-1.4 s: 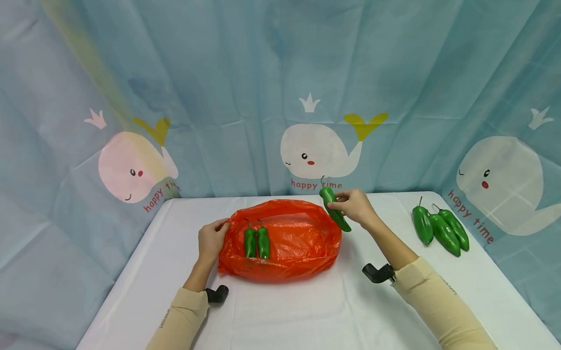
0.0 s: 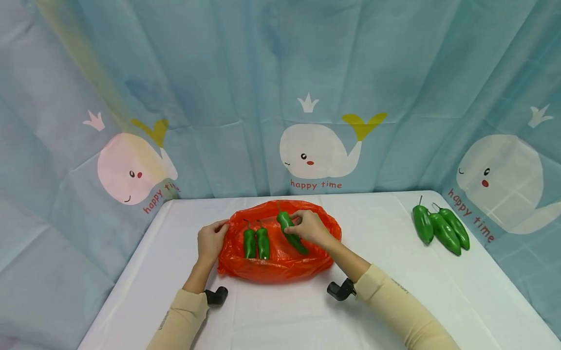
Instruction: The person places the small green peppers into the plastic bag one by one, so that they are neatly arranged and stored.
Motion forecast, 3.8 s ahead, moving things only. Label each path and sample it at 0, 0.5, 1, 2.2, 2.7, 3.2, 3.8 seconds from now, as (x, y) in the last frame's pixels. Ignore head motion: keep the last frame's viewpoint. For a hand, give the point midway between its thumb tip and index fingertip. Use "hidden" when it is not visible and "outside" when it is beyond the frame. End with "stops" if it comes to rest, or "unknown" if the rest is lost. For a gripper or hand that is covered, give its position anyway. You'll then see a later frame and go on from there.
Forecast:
green pepper: (291, 233) (282, 242) (279, 244) stops
right hand: (281, 226) (273, 236) (271, 238) (293, 222) (313, 206) (343, 193) (378, 191)

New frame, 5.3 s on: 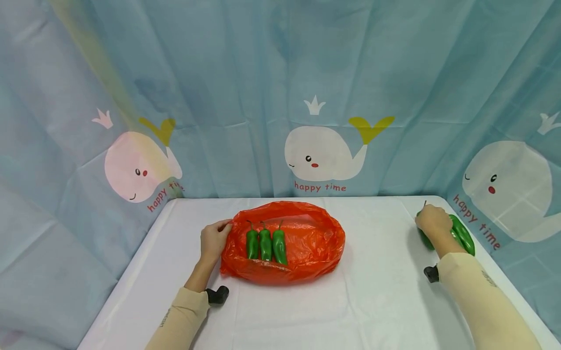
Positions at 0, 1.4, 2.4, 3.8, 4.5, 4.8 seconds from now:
green pepper: (424, 231) (423, 228) (411, 222) (385, 209) (362, 209) (353, 210)
right hand: (423, 221) (421, 224) (408, 219) (379, 201) (357, 201) (347, 202)

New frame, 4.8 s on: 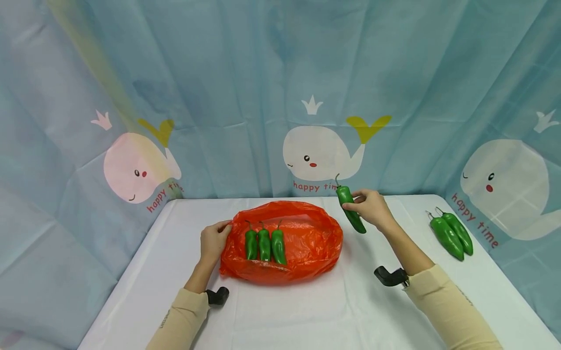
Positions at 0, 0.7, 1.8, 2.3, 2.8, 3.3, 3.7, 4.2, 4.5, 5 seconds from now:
green pepper: (350, 209) (325, 211) (301, 236) (293, 246) stops
right hand: (344, 201) (318, 204) (291, 230) (288, 237) (287, 242) (303, 223) (325, 209) (359, 205) (375, 201) (394, 204)

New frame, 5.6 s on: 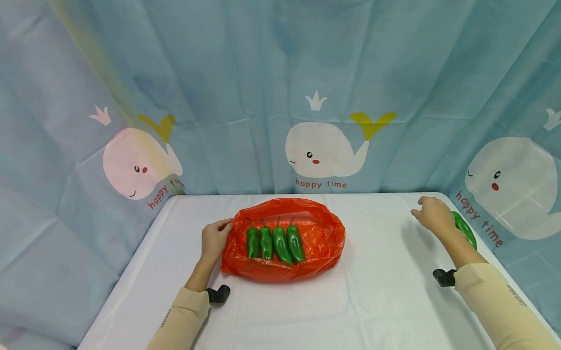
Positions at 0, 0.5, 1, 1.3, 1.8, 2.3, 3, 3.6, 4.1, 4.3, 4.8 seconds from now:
green pepper: (452, 237) (452, 237) (452, 237) (452, 237) (452, 237) (452, 237) (448, 237) (447, 237) (442, 237) (438, 236) (430, 231)
right hand: (415, 209) (424, 212) (437, 219) (441, 222) (443, 226) (444, 229) (443, 229) (444, 230) (439, 231) (437, 228) (429, 223)

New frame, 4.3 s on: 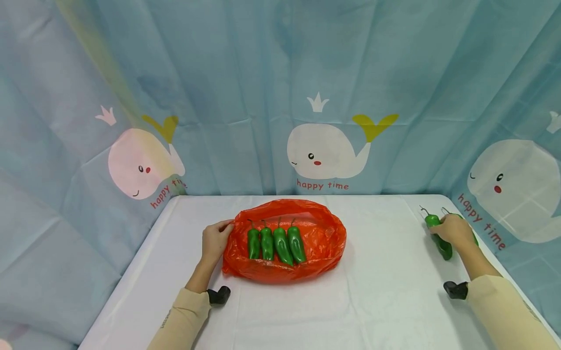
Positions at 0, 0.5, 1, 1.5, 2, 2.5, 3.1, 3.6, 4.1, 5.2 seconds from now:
green pepper: (439, 237) (430, 233) (422, 226) (410, 221) (401, 218) (386, 211) (366, 205) (346, 207) (328, 212) (315, 222)
right hand: (439, 230) (430, 225) (421, 219) (406, 213) (396, 208) (381, 201) (361, 196) (339, 198) (321, 204) (306, 215)

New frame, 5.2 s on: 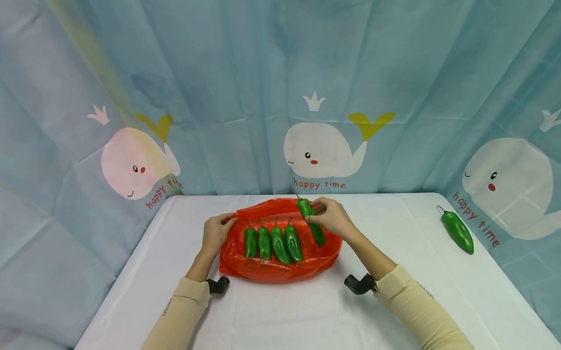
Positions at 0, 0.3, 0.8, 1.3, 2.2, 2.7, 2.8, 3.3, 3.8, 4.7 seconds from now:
green pepper: (312, 222) (311, 226) (311, 232) (312, 237) (306, 242) stops
right hand: (303, 214) (301, 219) (302, 226) (302, 230) (297, 235) (303, 221) (306, 218) (323, 206) (348, 197) (395, 193)

